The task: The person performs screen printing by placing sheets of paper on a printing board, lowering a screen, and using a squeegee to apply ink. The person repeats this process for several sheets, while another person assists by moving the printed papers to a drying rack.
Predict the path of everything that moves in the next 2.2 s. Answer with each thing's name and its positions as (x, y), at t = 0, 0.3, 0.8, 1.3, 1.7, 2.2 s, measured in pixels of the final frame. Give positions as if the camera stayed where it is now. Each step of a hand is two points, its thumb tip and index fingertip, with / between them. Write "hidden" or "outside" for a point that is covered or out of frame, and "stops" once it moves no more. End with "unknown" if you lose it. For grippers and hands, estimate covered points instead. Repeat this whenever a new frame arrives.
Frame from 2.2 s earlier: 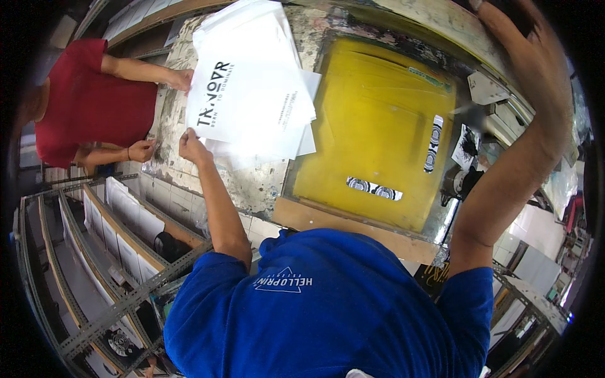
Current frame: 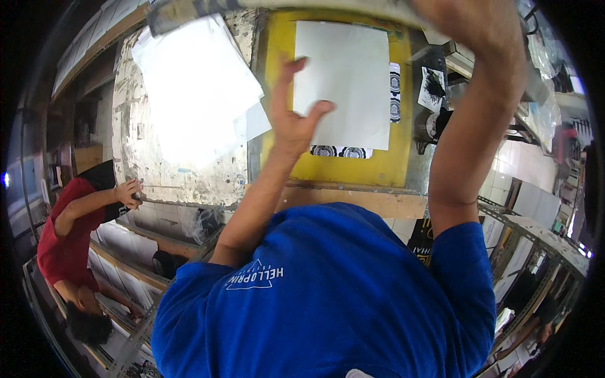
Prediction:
red-framed printing screen: (331, 8) (342, 74) (342, 75) (336, 80) (340, 77) (341, 73)
red ink-stained squeegee: hidden (346, 108) (352, 113) (355, 22) (350, 4) (360, 71)
left hand: (339, 110)/(298, 58) (281, 152)/(240, 114) (286, 168)/(264, 137) (289, 171)/(265, 141) (290, 171)/(264, 141) (289, 169)/(255, 139)
right hand: outside (355, 119)/(339, 83) (347, 122)/(335, 90) (349, 27)/(335, 1) (347, 5)/outside (370, 74)/(367, 40)

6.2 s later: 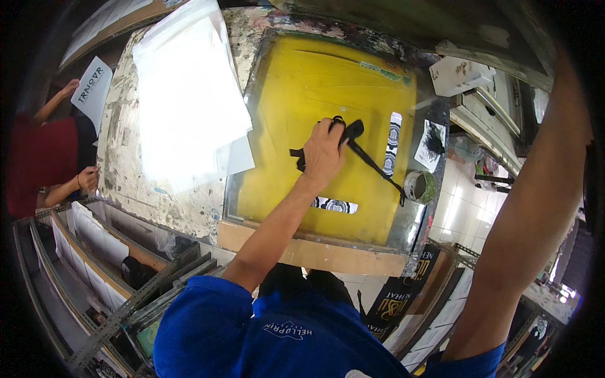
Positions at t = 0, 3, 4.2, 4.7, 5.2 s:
red-framed printing screen: (444, 24) outside hidden hidden hidden
black rag: (337, 138) (428, 215) stops
white paper sheet: hidden (177, 113) (332, 121) (332, 128) (337, 138)
left hand: (339, 138)/(332, 125) (224, 141)/(210, 129) (357, 176)/(369, 147) (359, 183)/(372, 153) (321, 131)/(285, 76)

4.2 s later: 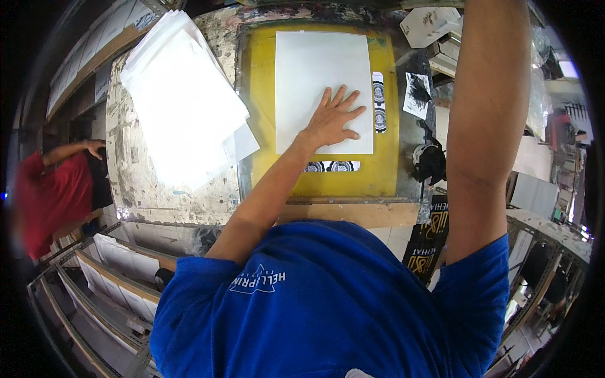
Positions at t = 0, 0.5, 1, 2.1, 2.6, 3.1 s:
red ink-stained squeegee: hidden hidden hidden (333, 83) (325, 16) (340, 42)
left hand: (357, 138)/(363, 109) (360, 144)/(367, 114) (311, 100)/(270, 61) (276, 185)/(251, 162) (278, 189)/(250, 164) (274, 188)/(242, 164)

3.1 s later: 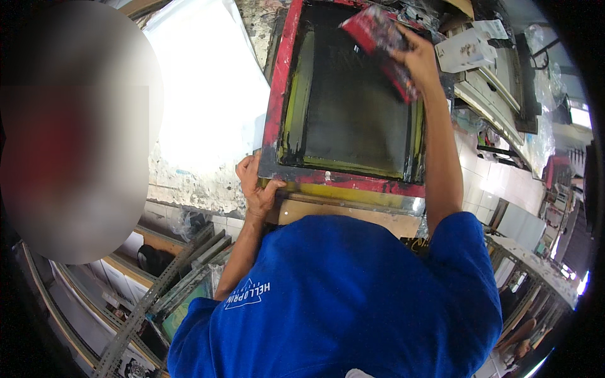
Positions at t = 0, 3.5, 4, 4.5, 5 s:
red-framed printing screen: (352, 94) hidden hidden (473, 54) (362, 84)
red ink-stained squeegee: (383, 52) hidden hidden hidden (391, 95)
left hand: (288, 182)/(259, 153) (362, 154)/(377, 130) (354, 142)/(359, 107) (334, 123)/(319, 83) (296, 135)/(255, 99)

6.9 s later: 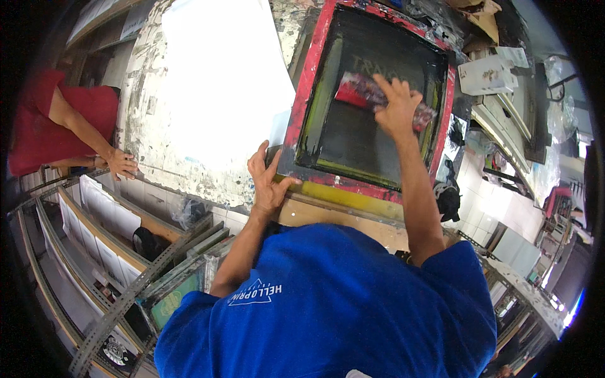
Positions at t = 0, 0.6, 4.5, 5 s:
red ink-stained squeegee: (385, 102) (395, 39) hidden hidden
white paper sheet: hidden hidden (322, 94) (370, 111)
left hand: (300, 181)/(282, 151) (302, 186)/(282, 153) (343, 133)/(346, 105) (379, 164)/(397, 137)
right hand: (382, 107)/(376, 75) (389, 38)/(381, 19) unknown

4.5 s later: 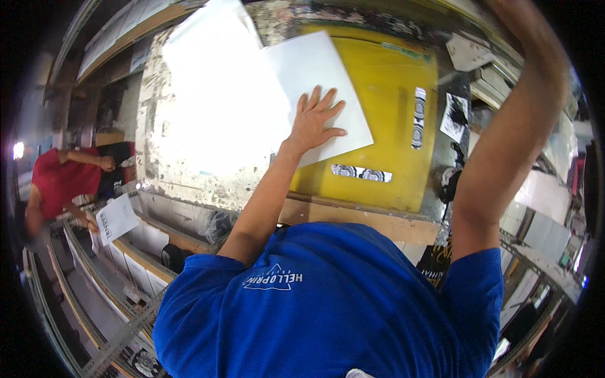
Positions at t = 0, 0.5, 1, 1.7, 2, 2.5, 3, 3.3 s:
red ink-stained squeegee: hidden hidden hidden (370, 161) (377, 89) (373, 23) (383, 58) (370, 131)
white paper sheet: (317, 97) (366, 106) (371, 108) hidden hidden hidden hidden hidden
left hand: (343, 132)/(342, 104) (384, 157)/(398, 128) (385, 140)/(376, 92) (307, 181)/(285, 152) (307, 185)/(285, 155) (309, 187)/(284, 157) (307, 186)/(276, 156) (295, 162)/(252, 132)

